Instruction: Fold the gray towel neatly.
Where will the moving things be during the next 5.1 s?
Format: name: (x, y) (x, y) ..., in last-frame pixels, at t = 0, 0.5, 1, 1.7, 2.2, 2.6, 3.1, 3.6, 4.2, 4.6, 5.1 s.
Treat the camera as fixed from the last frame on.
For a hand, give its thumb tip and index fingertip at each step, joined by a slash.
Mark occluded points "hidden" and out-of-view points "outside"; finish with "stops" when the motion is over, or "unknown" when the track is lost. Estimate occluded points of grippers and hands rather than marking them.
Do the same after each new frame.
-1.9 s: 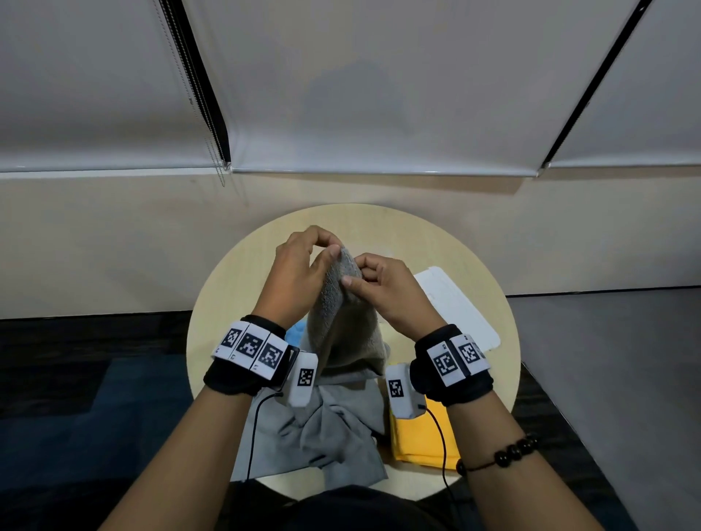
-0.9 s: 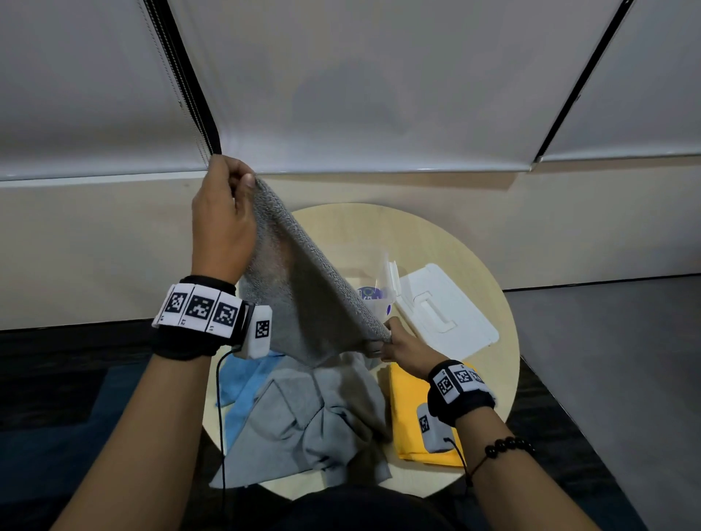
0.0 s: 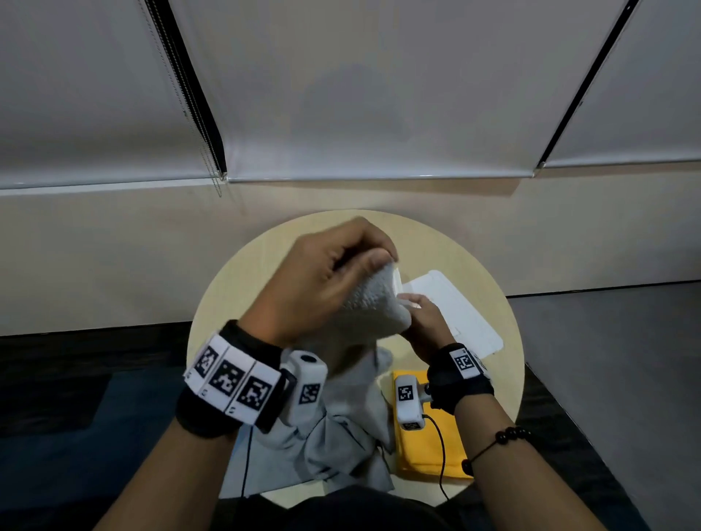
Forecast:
gray towel: (364, 312) (370, 311) (368, 318) (327, 268) (345, 292) (349, 314) (335, 270) (331, 278) (370, 315) (389, 326) (420, 385)
left hand: (383, 251)/(387, 255) (365, 259)/(364, 262) (358, 262)/(353, 261) (269, 205)/(274, 218) (301, 257)/(309, 243) (355, 267)/(355, 259) (302, 210)/(301, 219) (289, 206)/(281, 220) (312, 256)/(307, 272) (353, 282)/(366, 300) (378, 337)/(370, 345)
right hand: (391, 305)/(395, 298) (365, 283)/(362, 272) (365, 284)/(353, 281) (354, 304)/(348, 292) (366, 268)/(362, 270) (358, 279)/(356, 282) (386, 302)/(378, 307) (383, 277)/(378, 274) (432, 274)/(428, 285) (442, 282)/(438, 292) (461, 349)/(458, 359)

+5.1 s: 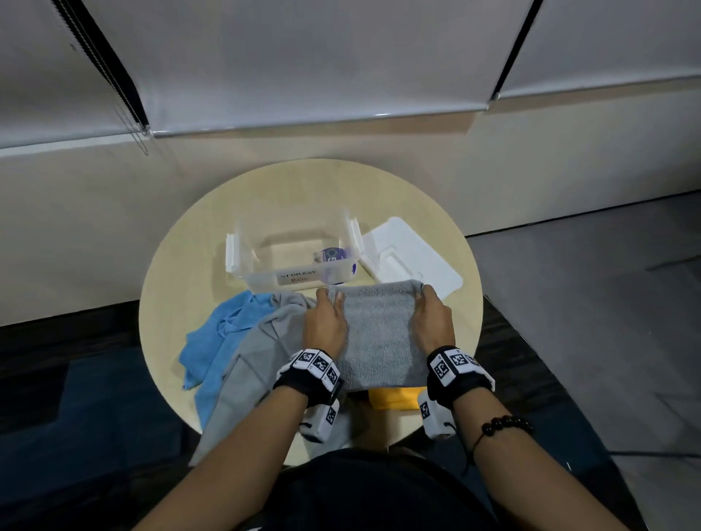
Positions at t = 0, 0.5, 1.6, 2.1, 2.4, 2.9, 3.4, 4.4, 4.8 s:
gray towel: (380, 334) (416, 361) (422, 353) (404, 372) stops
gray towel: (263, 367) (263, 367) (263, 367) (263, 367) (263, 367) (299, 364) (285, 366) (278, 321) (288, 308)
left hand: (339, 291)/(331, 299) (373, 325)/(362, 332) (407, 372)/(389, 330) (403, 386)/(384, 331) (375, 341)/(367, 329) (268, 325)/(262, 323) (253, 338)/(259, 330) (265, 231)/(254, 241) (262, 251)/(250, 256)
right hand: (421, 293)/(419, 303) (449, 328)/(449, 335) (416, 341)/(409, 316) (404, 349)/(402, 320) (408, 336)/(399, 323) (348, 326)/(334, 325) (306, 350)/(307, 324) (269, 242)/(278, 241) (331, 219)/(322, 219)

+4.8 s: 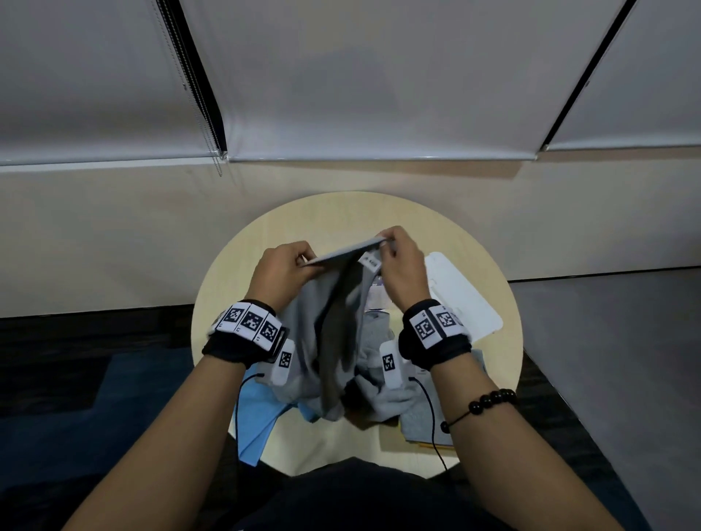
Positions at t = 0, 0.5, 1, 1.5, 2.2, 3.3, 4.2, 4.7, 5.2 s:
gray towel: (334, 323) (341, 311) (347, 311) (360, 310) (358, 313) (361, 292) (339, 259) (328, 243) (334, 258)
left hand: (322, 267)/(312, 270) (269, 259)/(273, 259) (296, 255)/(293, 257) (359, 269)/(352, 269) (365, 284)/(370, 275) (342, 219)/(352, 217) (312, 181)/(320, 182) (266, 182)/(273, 178) (262, 204)/(268, 198)
right hand: (388, 244)/(379, 243) (445, 249)/(438, 246) (414, 274)/(413, 275) (377, 276)/(374, 281) (384, 282)/(366, 282) (385, 256)/(371, 219) (353, 253)/(345, 243) (389, 205)/(400, 208) (386, 210)/(389, 210)

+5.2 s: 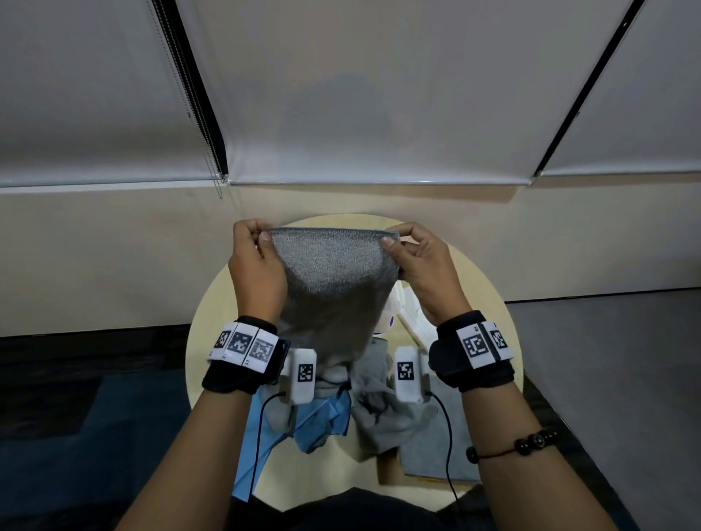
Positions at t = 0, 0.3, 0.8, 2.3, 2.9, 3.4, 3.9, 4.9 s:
gray towel: (331, 287) (342, 324) (348, 340) (345, 298) (359, 312) (362, 319) (341, 281) (354, 319)
left hand: (260, 234)/(266, 227) (305, 256)/(308, 246) (344, 270)/(347, 272) (352, 246)/(355, 246) (354, 263)/(355, 264) (350, 263)/(351, 262) (298, 226)/(301, 237) (338, 257)/(338, 262)
right hand: (383, 240)/(386, 241) (357, 267)/(364, 262) (343, 288)/(362, 272) (390, 324)/(391, 325) (366, 294)/(356, 276) (369, 294)/(351, 277) (371, 298)/(372, 298) (359, 291)/(360, 291)

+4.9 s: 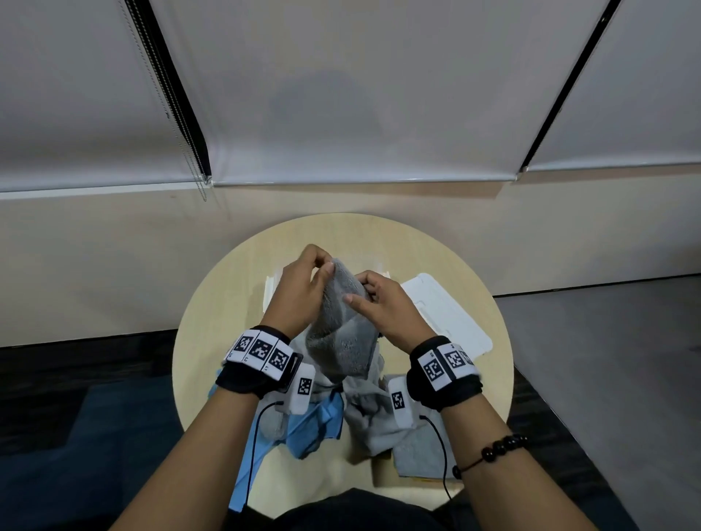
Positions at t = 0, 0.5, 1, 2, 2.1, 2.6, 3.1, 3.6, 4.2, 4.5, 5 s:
gray towel: (344, 323) (320, 282) (328, 288) (399, 353) (420, 364) (448, 406) (441, 415) (442, 415) (442, 423) stops
left hand: (326, 261)/(326, 265) (288, 228)/(289, 234) (256, 248)/(256, 252) (374, 325)/(377, 338) (392, 347)/(393, 343) (415, 379)/(406, 370) (408, 397)/(395, 381) (418, 428)/(404, 412) (394, 436)/(396, 417) (411, 453)/(410, 394) (427, 466)/(412, 386)
right hand: (348, 295)/(349, 294) (378, 316)/(362, 300) (373, 276)/(364, 273) (443, 314)/(442, 327) (456, 323)/(454, 338) (480, 374)/(481, 378) (478, 406)/(487, 410) (480, 417)/(490, 418) (482, 432)/(491, 434) (472, 406)/(478, 387) (434, 423)/(449, 391)

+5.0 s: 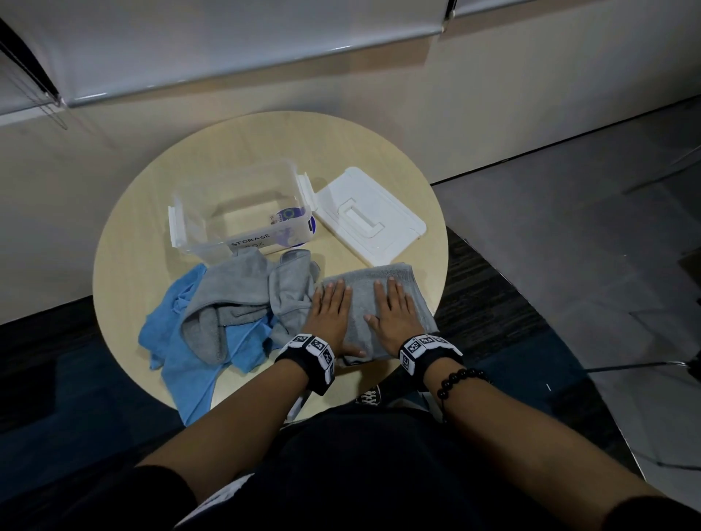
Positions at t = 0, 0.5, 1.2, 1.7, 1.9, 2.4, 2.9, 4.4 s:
gray towel: (246, 298) (246, 298) (253, 304) (276, 294) (294, 278) (263, 257) (226, 241) (223, 256)
left hand: (367, 350)/(344, 285) (354, 307)/(340, 278) (290, 320)/(284, 303) (282, 250)/(291, 248) (274, 222)/(288, 220) (235, 159)/(234, 174) (213, 148)/(200, 152) (130, 147)/(135, 158)
right hand: (369, 312)/(381, 280) (370, 299)/(379, 279) (354, 300)/(353, 274) (357, 301)/(353, 273) (356, 295)/(355, 278) (263, 178)/(246, 162) (230, 201)/(238, 193) (297, 238)/(303, 243)

